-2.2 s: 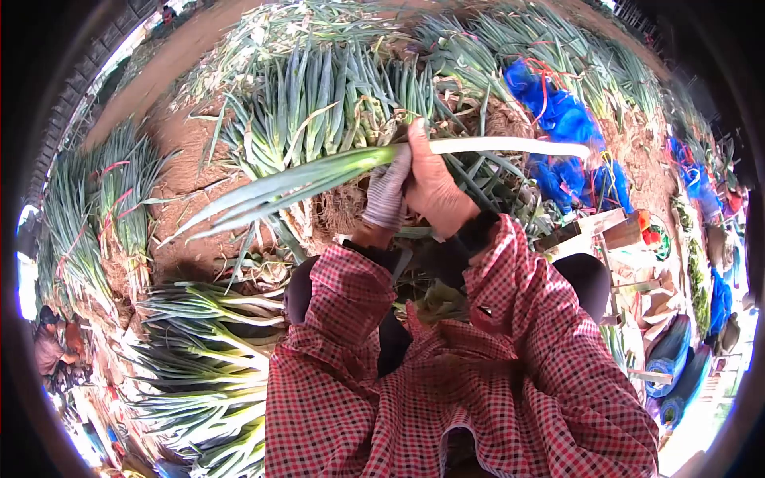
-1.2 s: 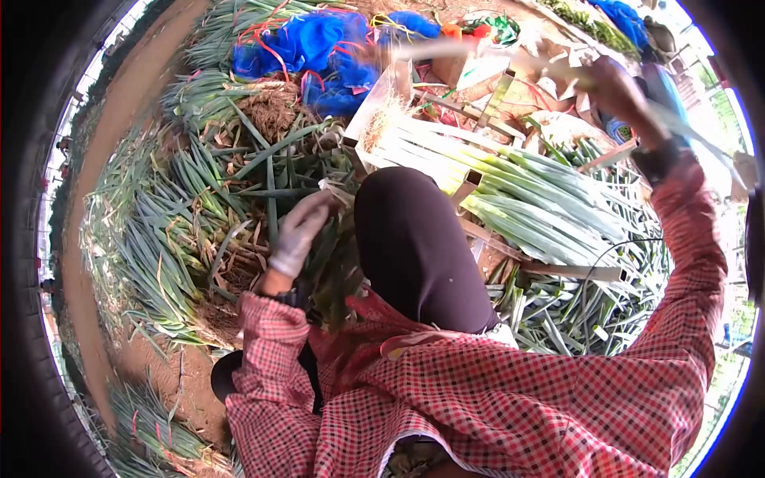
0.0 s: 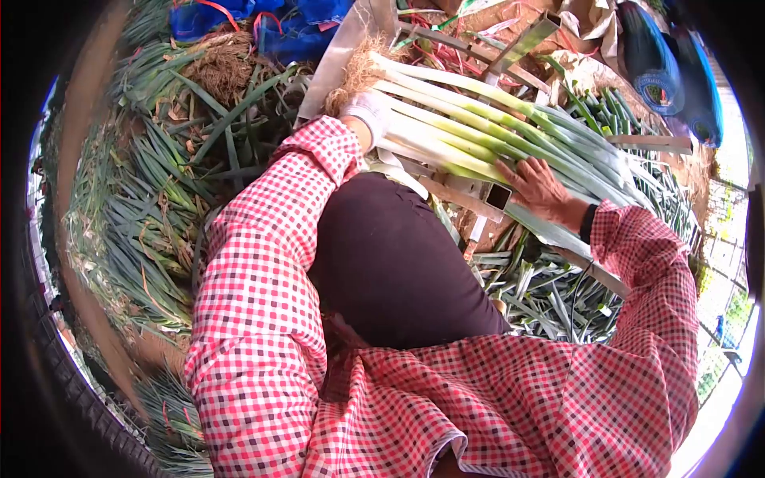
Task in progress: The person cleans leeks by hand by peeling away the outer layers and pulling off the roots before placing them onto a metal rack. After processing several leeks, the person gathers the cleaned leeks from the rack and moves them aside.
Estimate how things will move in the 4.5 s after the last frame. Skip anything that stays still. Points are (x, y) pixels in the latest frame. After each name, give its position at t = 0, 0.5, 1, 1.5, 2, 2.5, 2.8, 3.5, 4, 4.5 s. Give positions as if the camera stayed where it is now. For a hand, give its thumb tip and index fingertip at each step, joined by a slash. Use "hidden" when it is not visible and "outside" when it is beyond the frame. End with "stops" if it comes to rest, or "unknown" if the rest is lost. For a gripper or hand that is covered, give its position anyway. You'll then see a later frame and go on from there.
thick leek with green leaves: hidden hidden hidden (170, 362) (181, 329) (160, 390) (157, 382) (153, 391) (156, 388) (166, 395)
left hand: (384, 118)/(380, 115) (415, 114)/(418, 98) (157, 342)/(157, 339) (187, 393)/(186, 394) (182, 416)/(180, 417) (160, 368)/(163, 357) (153, 359)/(150, 352) (151, 362)/(150, 344) (150, 364)/(152, 350) (156, 407)/(154, 393)
right hand: (515, 200)/(500, 162) (517, 193)/(505, 173) (479, 344)/(442, 307) (194, 349)/(200, 342) (208, 333)/(203, 325) (239, 382)/(213, 376) (214, 371)/(178, 350) (172, 371)/(168, 357) (169, 368)/(159, 354) (267, 243)/(259, 218)

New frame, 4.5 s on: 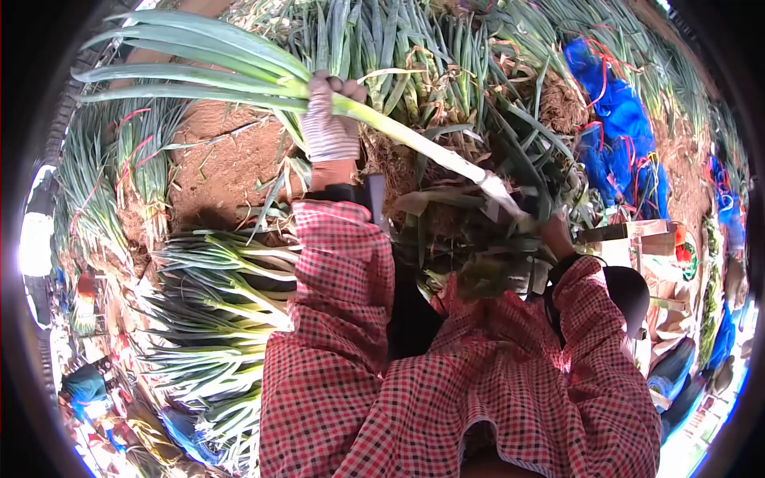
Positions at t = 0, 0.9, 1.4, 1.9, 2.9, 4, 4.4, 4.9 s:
thick leek with green leaves: (329, 102) (375, 97) (323, 117) (279, 136) (311, 129) (336, 125) (326, 116) (305, 131)
left hand: (316, 78)/(327, 76) (373, 73)/(359, 66) (258, 93)/(296, 73) (214, 133)/(250, 111) (230, 111)/(277, 100) (278, 92)/(305, 97) (253, 104)/(291, 82) (234, 130)/(264, 101)
right hand: (531, 215)/(542, 201) (448, 160)/(459, 156) (496, 231)/(506, 201) (528, 238)/(537, 224) (481, 212)/(481, 204) (506, 189)/(509, 176) (495, 198)/(497, 199) (528, 225)/(538, 214)

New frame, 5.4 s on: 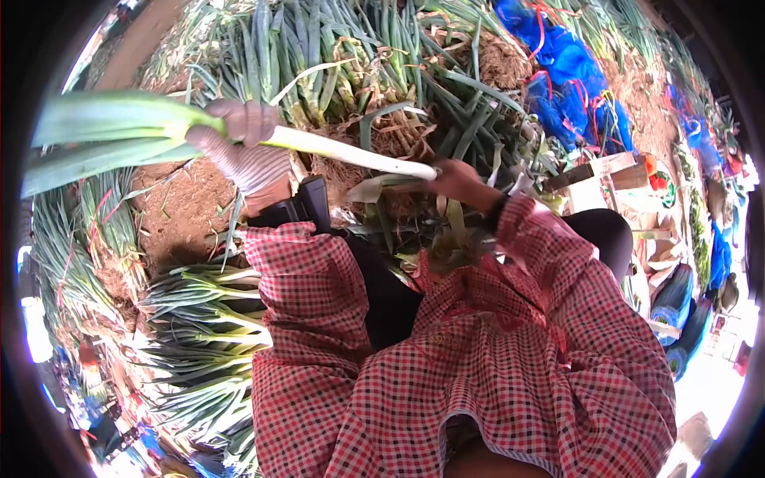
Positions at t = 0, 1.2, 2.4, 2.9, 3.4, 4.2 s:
thick leek with green leaves: (249, 131) (230, 132) (255, 123) (285, 97) (536, 64) (720, 208)
left hand: (194, 143)/(222, 119) (182, 142)/(213, 126) (208, 127)/(239, 109) (250, 114)/(291, 70) (338, 85)/(367, 64) (635, 315)/(650, 305)
right hand: (433, 187)/(435, 177) (432, 139)/(425, 119) (416, 151)/(423, 154) (407, 158)/(400, 142) (576, 49)/(566, 50) (709, 215)/(718, 194)

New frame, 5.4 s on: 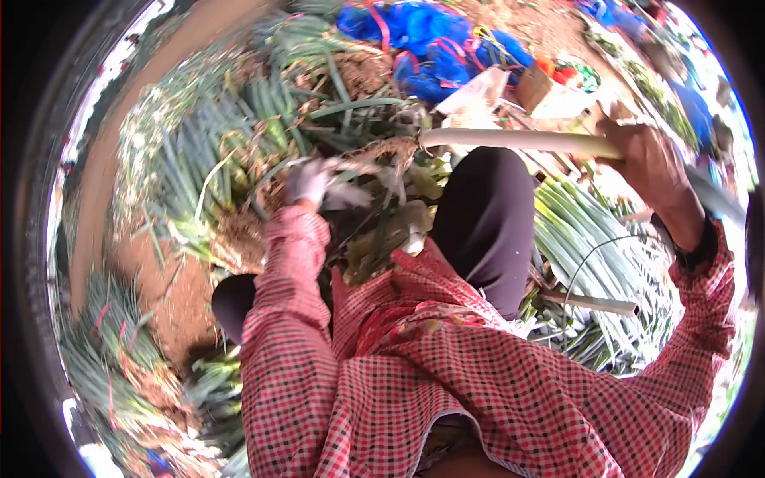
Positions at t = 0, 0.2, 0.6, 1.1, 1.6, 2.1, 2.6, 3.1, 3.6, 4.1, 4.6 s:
thick leek with green leaves: (624, 149) (643, 136) (611, 153) (568, 141) (566, 164) (561, 170) (560, 167) (556, 165) (550, 161) (553, 161) (548, 164)
left hand: (332, 169)/(330, 160) (310, 210)/(299, 178) (433, 72)/(433, 57) (518, 151)/(517, 143) (515, 131)/(504, 125) (515, 132)/(506, 125) (514, 129)/(502, 129) (512, 129)/(502, 130) (505, 102)/(505, 108) (512, 126)/(506, 121) (508, 128)/(500, 128)
right hand: (603, 160)/(604, 129) (624, 141)/(623, 107) (601, 157)/(602, 143) (552, 142)/(559, 141) (564, 174)/(568, 160) (569, 181)/(563, 167) (573, 180)/(563, 165) (566, 177)/(559, 158) (551, 175)/(554, 165) (556, 166)/(556, 169) (543, 171)/(551, 165)

